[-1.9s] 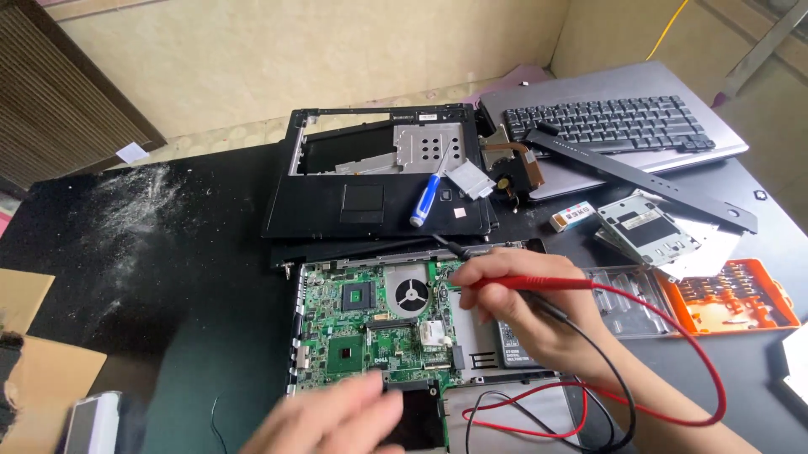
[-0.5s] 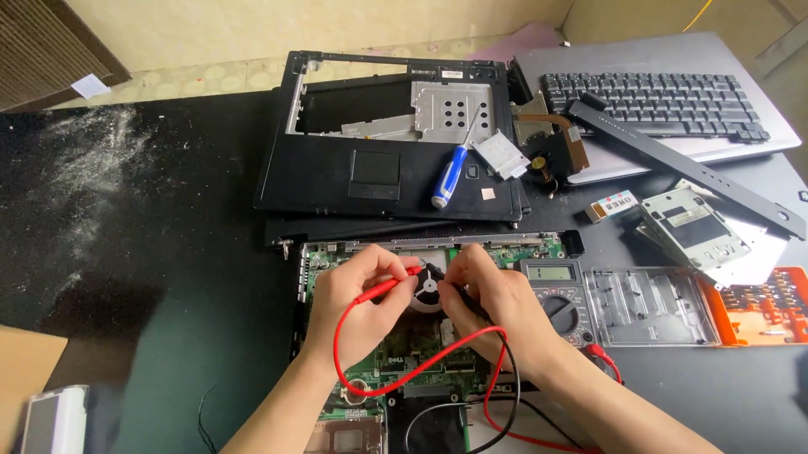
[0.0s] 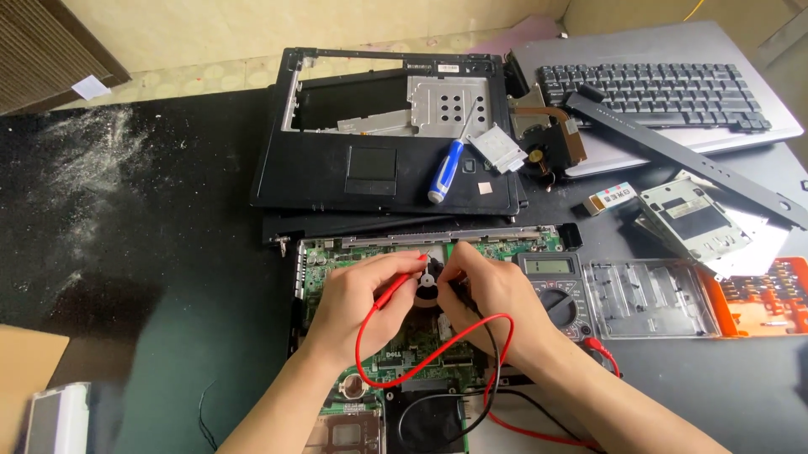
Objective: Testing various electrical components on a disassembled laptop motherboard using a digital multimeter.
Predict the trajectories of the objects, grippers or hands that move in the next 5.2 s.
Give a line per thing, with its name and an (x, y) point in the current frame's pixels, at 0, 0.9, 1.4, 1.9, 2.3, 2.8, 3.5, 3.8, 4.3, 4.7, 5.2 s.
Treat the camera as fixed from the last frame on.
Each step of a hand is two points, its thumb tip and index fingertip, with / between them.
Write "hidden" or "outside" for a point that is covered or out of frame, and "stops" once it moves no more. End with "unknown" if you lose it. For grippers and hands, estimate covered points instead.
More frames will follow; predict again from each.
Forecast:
red multimeter probe: (398, 282) (343, 296) (351, 298) (351, 297) (354, 293) (353, 295) (356, 291) (360, 293) stops
black multimeter probe: (457, 290) (417, 291) (414, 293) (419, 291) (422, 290) (427, 290) (421, 288) stops
left hand: (405, 279)/(428, 271) (359, 301)/(373, 275) (360, 304)/(378, 283) (360, 295)/(380, 291) (361, 296)/(381, 291) (365, 302)/(384, 283) (366, 301)/(384, 280) (371, 304)/(386, 277) stops
right hand: (451, 287)/(447, 285) (413, 308)/(394, 276) (417, 304)/(396, 278) (421, 296)/(401, 276) (425, 294)/(402, 274) (427, 297)/(404, 269) (426, 299)/(404, 269) (424, 300)/(406, 268) stops

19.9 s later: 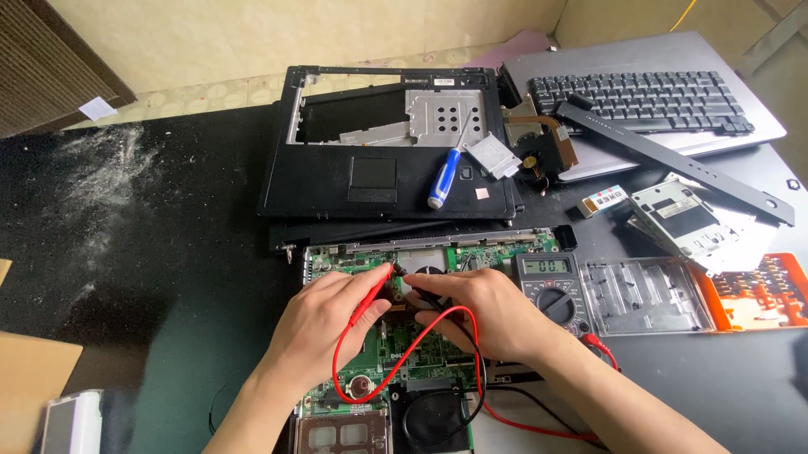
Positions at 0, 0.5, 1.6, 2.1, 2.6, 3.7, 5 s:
black multimeter probe: (427, 295) (427, 293) (424, 298) (425, 296) (424, 300) (430, 279) (427, 286)
right hand: (423, 317)/(405, 277) (422, 319)/(404, 277) (420, 320)/(403, 278) (418, 322)/(402, 279) (419, 321)/(401, 279) (435, 283)/(411, 267) (426, 303)/(410, 275)

